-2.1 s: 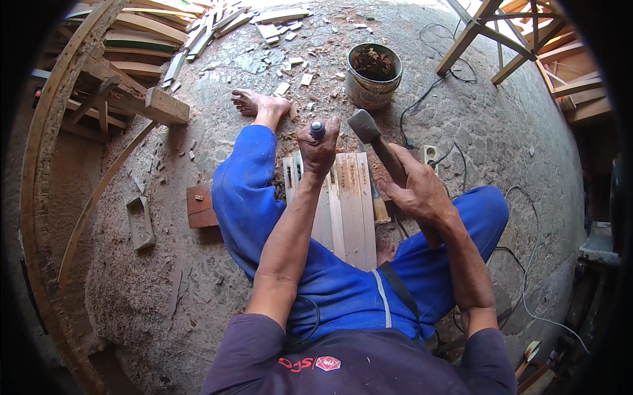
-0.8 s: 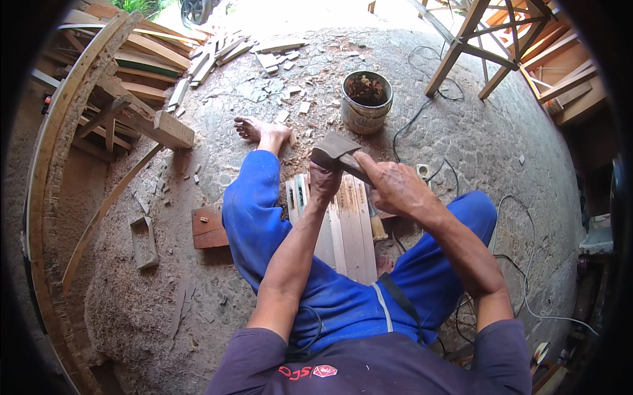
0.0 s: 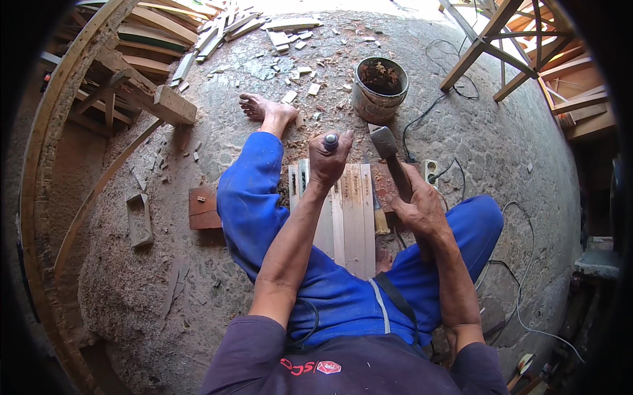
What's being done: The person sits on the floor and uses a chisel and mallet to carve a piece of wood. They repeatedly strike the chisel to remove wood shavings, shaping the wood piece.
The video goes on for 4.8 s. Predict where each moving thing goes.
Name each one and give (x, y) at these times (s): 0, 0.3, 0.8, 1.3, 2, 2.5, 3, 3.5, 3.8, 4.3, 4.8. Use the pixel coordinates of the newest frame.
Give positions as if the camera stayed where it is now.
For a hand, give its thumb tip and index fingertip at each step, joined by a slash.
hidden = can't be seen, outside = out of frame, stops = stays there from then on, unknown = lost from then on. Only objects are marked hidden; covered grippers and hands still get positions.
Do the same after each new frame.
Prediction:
hatchet with wooden handle: (397, 173) (403, 172) (397, 173) (360, 160) (460, 97) (388, 179) (390, 180) (373, 166) (405, 121) (392, 185) (374, 133)
blue-handled wide chisel: (330, 144) (318, 150) (323, 151) (329, 154) (337, 157) (324, 147) (316, 156) (340, 162) (338, 157) (318, 144) (334, 148)
left hand: (345, 136)/(337, 155) (338, 139)/(330, 159) (341, 142)/(333, 159) (350, 150)/(347, 143) (355, 150)/(344, 165) (343, 142)/(333, 162) (335, 142)/(331, 161) (354, 151)/(346, 167) (353, 150)/(343, 162) (334, 132)/(329, 150) (349, 141)/(339, 156)
right hand: (391, 196)/(391, 164) (391, 194)/(397, 165) (386, 195)/(392, 163) (385, 181)/(371, 150) (408, 146)/(425, 96) (379, 202)/(383, 173) (377, 203)/(383, 172) (372, 190)/(374, 149) (397, 162)/(406, 123) (385, 203)/(387, 171) (374, 169)/(376, 121)

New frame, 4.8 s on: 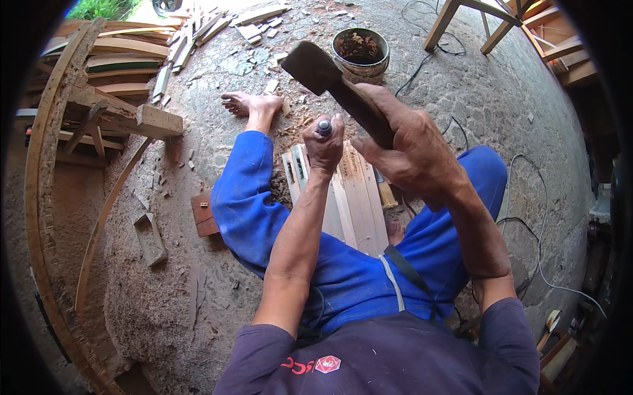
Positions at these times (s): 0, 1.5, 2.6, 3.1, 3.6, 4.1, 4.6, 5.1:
hatchet with wooden handle: (356, 107) (362, 144) (408, 136) (451, 62) (377, 140) (385, 136) (364, 147) (362, 152)
blue-handled wide chisel: (323, 129) hidden (332, 109) (329, 124) (330, 119) (336, 126) (334, 123) (332, 120)
left hand: (337, 119)/(331, 136) (343, 133)/(341, 134) (350, 98)/(340, 118) (342, 116)/(333, 131) (345, 123)/(341, 130) (350, 119)/(341, 134) (353, 136)/(350, 132) (343, 138)/(341, 139)
right hand: (363, 144)/(356, 93) (387, 170)/(378, 145) (395, 157)/(397, 129) (404, 107)/(427, 47) (381, 165)/(380, 133) (382, 164)/(382, 129) (387, 171)/(374, 140) (384, 169)/(376, 140)

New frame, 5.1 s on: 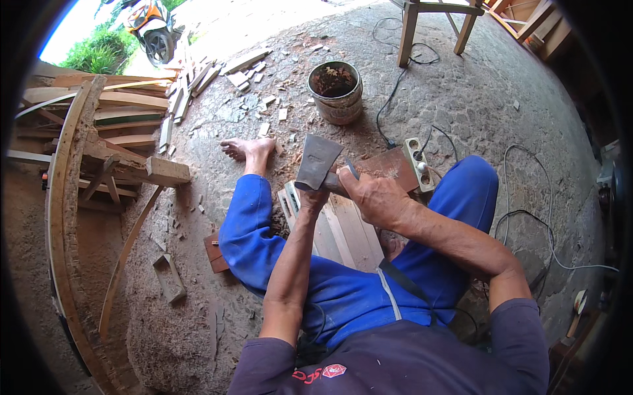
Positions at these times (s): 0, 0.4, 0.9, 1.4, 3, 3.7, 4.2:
hatchet with wooden handle: (336, 181) (384, 162) (460, 143) (444, 142) (408, 162) (388, 161) (334, 172)
blue-handled wide chisel: (308, 156) (308, 154) (376, 160) (371, 170) stops
narrow chisel with frayed wooden handle: (371, 213) (371, 213) (371, 213) (364, 192) (266, 175) (281, 170) (282, 195)
left hand: (325, 170)/(325, 171) (319, 147)/(317, 161) (389, 195)/(393, 192) (376, 214)/(376, 209) (315, 155)/(306, 157) (332, 157)/(326, 161) (332, 163)/(323, 155)
right hand: (359, 192)/(346, 168) (380, 186)/(378, 156) (443, 151)/(449, 131) (429, 150)/(432, 136) (394, 177)/(396, 162) (375, 184)/(374, 164) (361, 193)/(339, 160)

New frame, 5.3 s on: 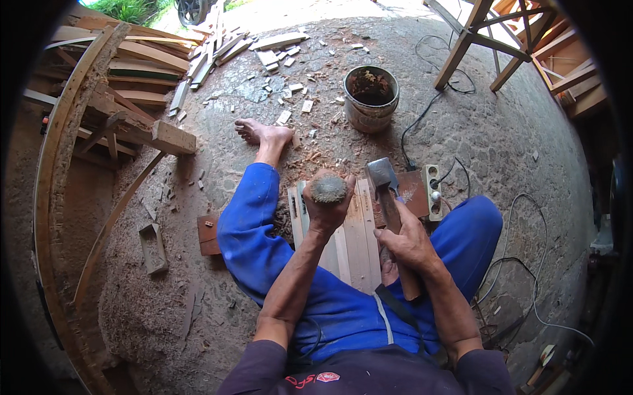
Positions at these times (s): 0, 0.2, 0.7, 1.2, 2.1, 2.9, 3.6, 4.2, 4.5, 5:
hatchet with wooden handle: (391, 211) (392, 203) (387, 201) (357, 177) (389, 75) (360, 145) (389, 169) (410, 169) (412, 175) (412, 177)
narrow chisel with frayed wooden handle: (327, 191) (315, 154) (308, 170) (322, 183) (327, 151) (319, 143) (318, 149) (325, 154) (337, 187) (325, 197)
left hand: (357, 181)/(342, 186) (350, 144)/(332, 148) (339, 164)/(323, 161) (351, 168)/(343, 156) (337, 124)/(335, 126) (337, 131)/(333, 132) (327, 123)/(309, 121) (334, 129)/(333, 134) (355, 169)/(344, 173) (356, 186)/(345, 187)
right hand: (378, 232)/(383, 202) (378, 229)/(380, 204) (374, 223)/(381, 192) (381, 201)/(367, 164) (361, 45)/(363, 10) (379, 160)/(364, 135) (388, 183)/(384, 150) (398, 191)/(403, 165) (399, 197)/(405, 170) (402, 199)/(410, 168)

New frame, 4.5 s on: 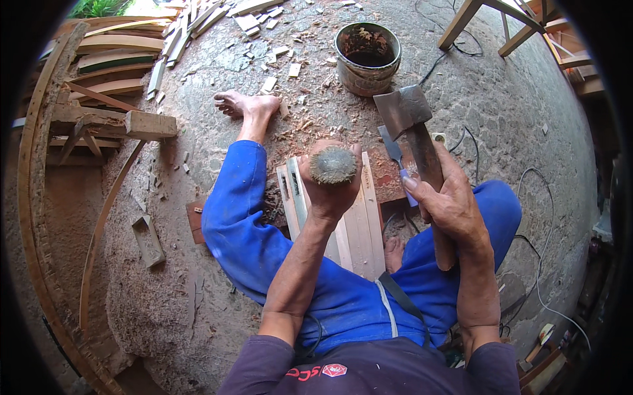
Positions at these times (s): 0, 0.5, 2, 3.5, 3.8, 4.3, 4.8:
hatchet with wooden handle: (423, 153) (424, 156) (339, 165) (421, 179) (431, 175) (424, 172) (400, 182)
narrow chisel with frayed wooden handle: (332, 167) (318, 183) (325, 168) (333, 149) (294, 283) (290, 135) (333, 170)
left hand: (354, 144)/(340, 149) (355, 166)/(342, 168) (332, 121)/(322, 108) (360, 132)/(345, 137) (370, 229)/(336, 222) (317, 118)/(303, 119) (355, 162)/(341, 159)
right hand: (408, 182)/(415, 144) (412, 184)/(422, 143) (371, 188)/(349, 145) (405, 205)/(414, 160) (412, 200)/(418, 165) (405, 196)/(408, 175) (383, 217)/(393, 167)

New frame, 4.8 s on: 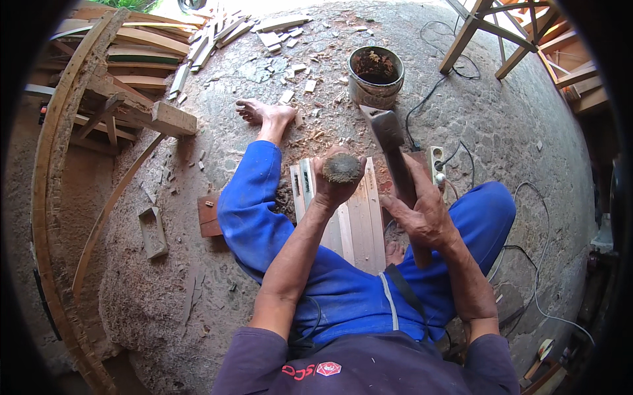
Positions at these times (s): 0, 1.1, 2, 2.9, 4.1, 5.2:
hatchet with wooden handle: (399, 168) (386, 190) (412, 176) (397, 177) (395, 181) (355, 161)
narrow chisel with frayed wooden handle: (341, 169) (335, 169) (333, 135) (322, 95) (321, 131) (322, 157)
left hand: (360, 162)/(349, 159) (358, 155)/(345, 152) (336, 92)/(332, 98) (352, 100)/(326, 86) (347, 129)/(334, 127) (352, 145)/(350, 133)
right hand: (385, 197)/(393, 157) (388, 208)/(385, 172) (399, 199)/(404, 169) (384, 196)/(390, 165) (383, 200)/(388, 170) (381, 183)/(367, 144)

